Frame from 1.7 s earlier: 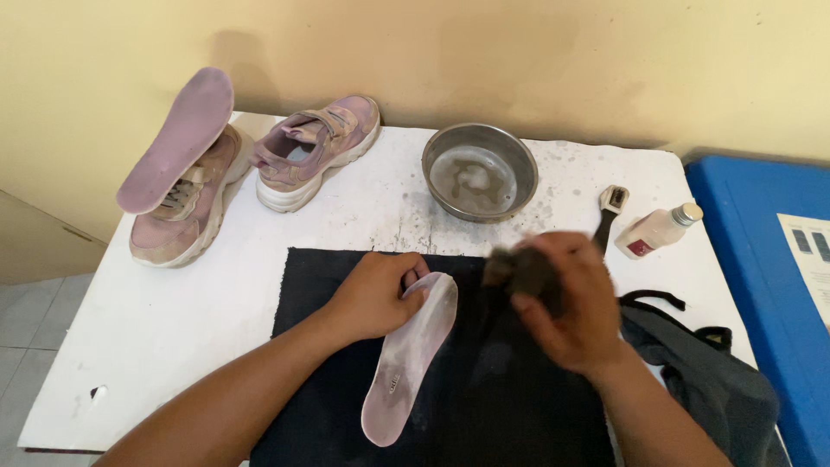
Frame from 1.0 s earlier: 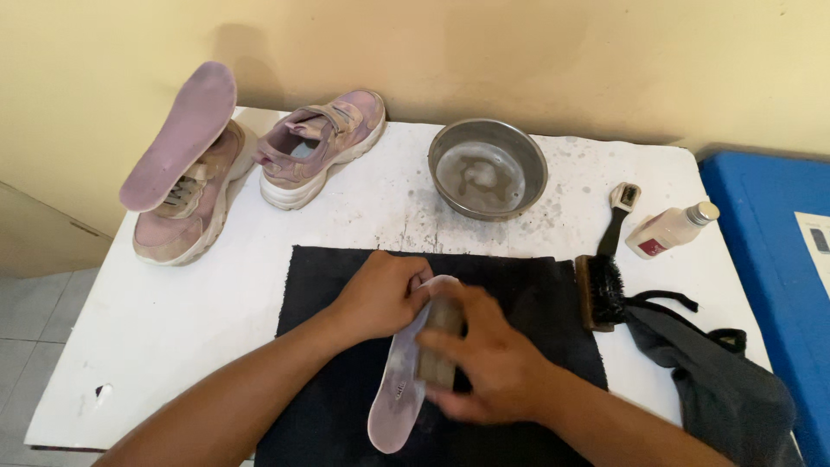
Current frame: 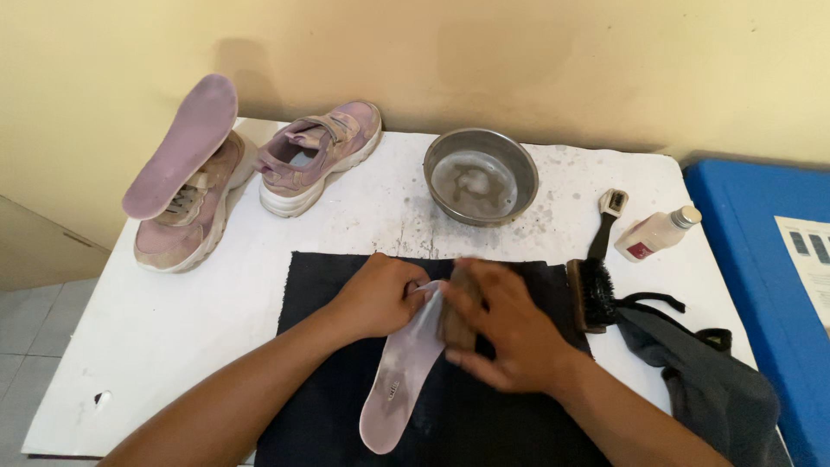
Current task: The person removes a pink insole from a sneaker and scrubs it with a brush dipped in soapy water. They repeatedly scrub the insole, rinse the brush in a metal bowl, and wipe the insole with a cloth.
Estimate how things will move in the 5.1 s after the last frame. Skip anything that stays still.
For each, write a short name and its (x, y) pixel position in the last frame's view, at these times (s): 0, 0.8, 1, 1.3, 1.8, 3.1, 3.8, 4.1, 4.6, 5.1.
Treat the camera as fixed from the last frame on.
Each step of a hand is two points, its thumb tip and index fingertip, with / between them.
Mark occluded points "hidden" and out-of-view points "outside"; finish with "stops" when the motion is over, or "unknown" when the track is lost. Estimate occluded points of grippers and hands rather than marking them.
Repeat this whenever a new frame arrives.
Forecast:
pink insole: (405, 367) (394, 369) (405, 367) (395, 366) (401, 365) (395, 362) (417, 361) (422, 357) (414, 323) (437, 283)
wooden block scrub brush: (459, 311) (444, 338) (475, 277) (446, 318) (473, 283) (461, 286) (519, 280) (521, 273) (498, 319) (470, 324)
left hand: (426, 295)/(429, 288) (425, 293)/(428, 301) (427, 295)/(432, 300) (419, 295)/(420, 304) (425, 296)/(429, 293) (423, 293)/(428, 294) (448, 297)/(411, 271) (401, 383)/(390, 336) (401, 296)/(425, 288) (446, 263)/(446, 230)
right hand: (449, 358)/(436, 285) (437, 386)/(422, 314) (458, 319)/(462, 253) (442, 366)/(425, 296) (460, 325)/(456, 254) (448, 331)/(445, 259) (508, 321)/(520, 233) (518, 309)/(530, 230) (501, 372)/(488, 266) (475, 372)/(467, 267)

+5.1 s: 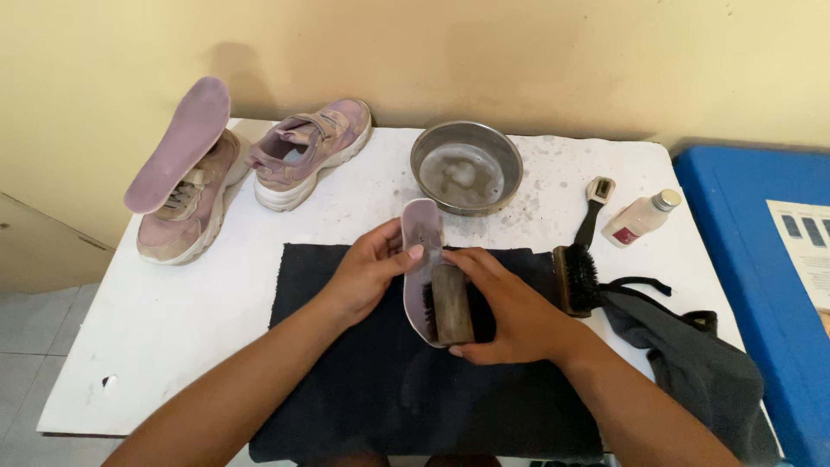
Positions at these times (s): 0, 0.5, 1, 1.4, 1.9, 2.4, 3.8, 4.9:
pink insole: (421, 270) (424, 295) (425, 287) (424, 285) (424, 285) (418, 288) (420, 285) (425, 285)
wooden block scrub brush: (450, 306) (460, 285) (434, 346) (433, 347) (430, 352) (439, 307) (442, 286) (437, 371)
left hand: (428, 249)/(430, 219) (429, 223)/(456, 251) (422, 216)/(463, 243) (420, 213)/(462, 239) (420, 215)/(463, 239) (423, 216)/(465, 236) stops
right hand: (456, 352)/(446, 252) (456, 321)/(474, 244) (440, 399)/(415, 305) (435, 400)/(414, 307) (427, 405)/(417, 311) (435, 361)/(435, 265) (428, 332)/(454, 246) (440, 430)/(416, 331)

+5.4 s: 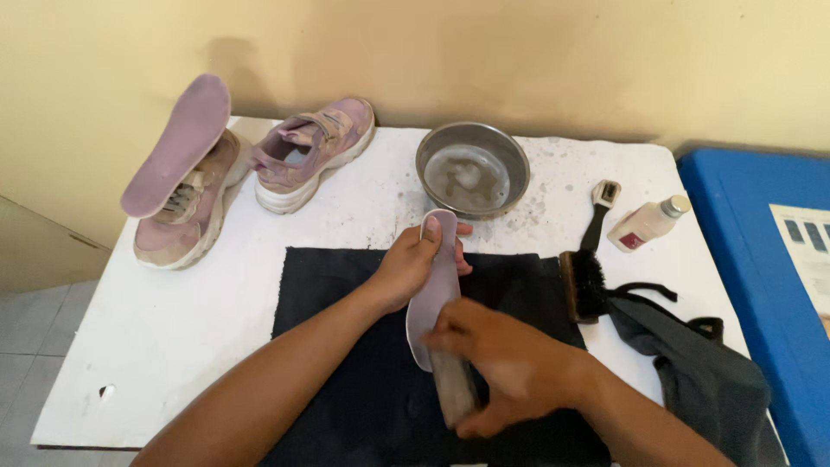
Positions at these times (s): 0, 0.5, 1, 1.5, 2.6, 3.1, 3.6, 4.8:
wooden block scrub brush: (453, 380) (458, 385) (465, 384) (464, 380) (440, 314) (433, 336) (431, 371) (502, 157)
right hand: (459, 439)/(420, 346) (470, 446)/(425, 346) (482, 443)/(433, 346) (479, 439)/(431, 342) (425, 361)/(443, 271) (422, 385)/(432, 292) (428, 429)/(422, 326) (483, 162)/(519, 121)

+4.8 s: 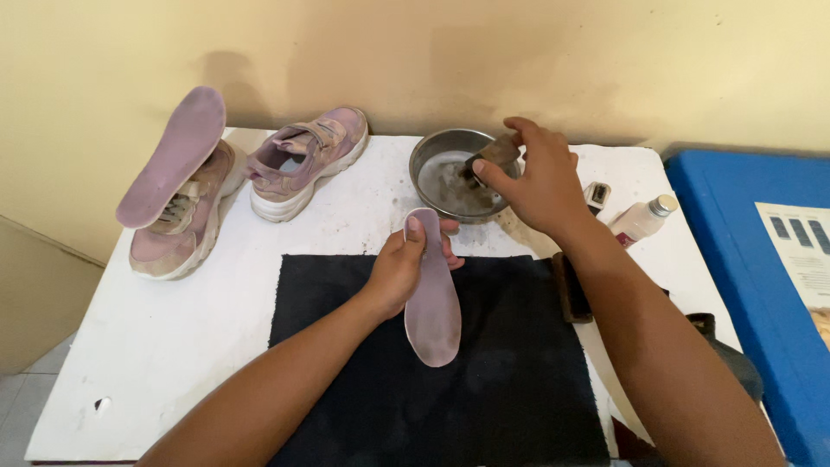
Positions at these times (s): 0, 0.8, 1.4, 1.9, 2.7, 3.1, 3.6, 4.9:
wooden block scrub brush: (492, 161) (436, 316) (425, 391) (437, 308) (440, 300) (445, 298) (428, 368) (440, 365)
right hand: (473, 166)/(507, 126) (432, 366)/(434, 270) (436, 452)/(397, 347) (432, 363)/(436, 263) (428, 347)/(451, 255) (435, 343)/(448, 252) (432, 429)/(412, 323) (452, 424)/(412, 322)

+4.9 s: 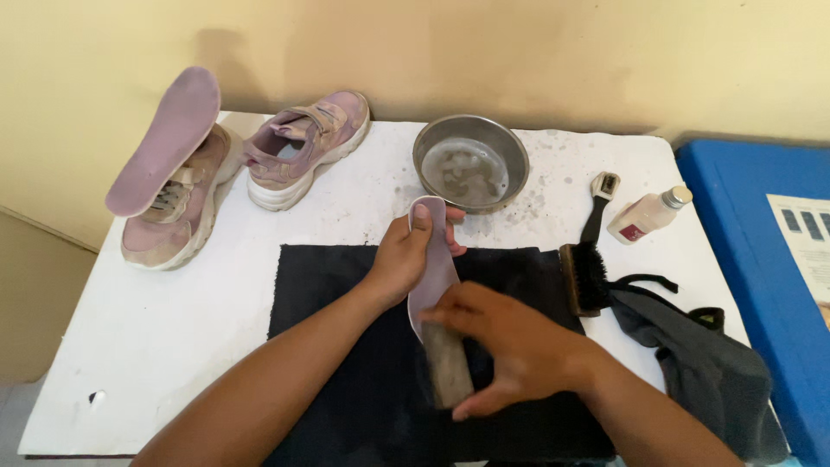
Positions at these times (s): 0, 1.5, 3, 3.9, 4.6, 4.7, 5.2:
wooden block scrub brush: (446, 363) (459, 386) (541, 207) stops
dark gray and yellow cloth: (703, 362) (703, 362) (703, 362) hidden (485, 370) (482, 358) (485, 362)
right hand: (457, 423)/(417, 317) (474, 446)/(429, 347) (601, 230)/(618, 180) unknown

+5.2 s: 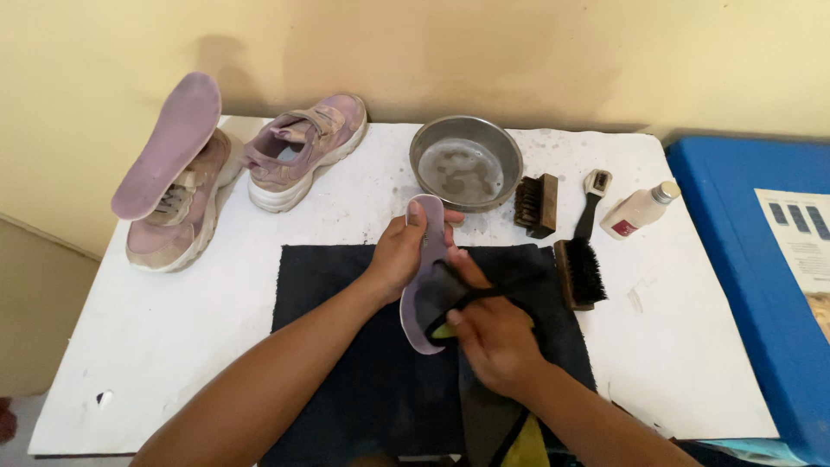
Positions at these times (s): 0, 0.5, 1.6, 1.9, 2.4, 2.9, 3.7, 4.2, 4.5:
pink insole: (424, 274) (427, 281) (422, 279) (422, 279) (423, 281) (423, 285) (424, 282) (421, 297) (417, 296)
wooden block scrub brush: (536, 205) (536, 205) (536, 205) (536, 205) (535, 204) (491, 142) (491, 188) (448, 239) (441, 255)
dark gray and yellow cloth: (482, 350) (510, 337) (816, 377) (736, 385) stops
left hand: (416, 199)/(462, 219) (425, 205)/(465, 224) (422, 201)/(470, 226) (412, 197)/(461, 233) (412, 203)/(459, 238) (429, 218)/(469, 232) (428, 215)/(461, 229) (435, 224)/(464, 220) (431, 215)/(472, 213)
right hand: (452, 320)/(455, 320) (536, 256)/(541, 301) (790, 290)/(800, 331) (654, 243)/(660, 234) (541, 239)/(546, 168) (473, 181)/(512, 91) (465, 225)/(524, 140) (435, 284)/(456, 201) (437, 299)/(447, 215)

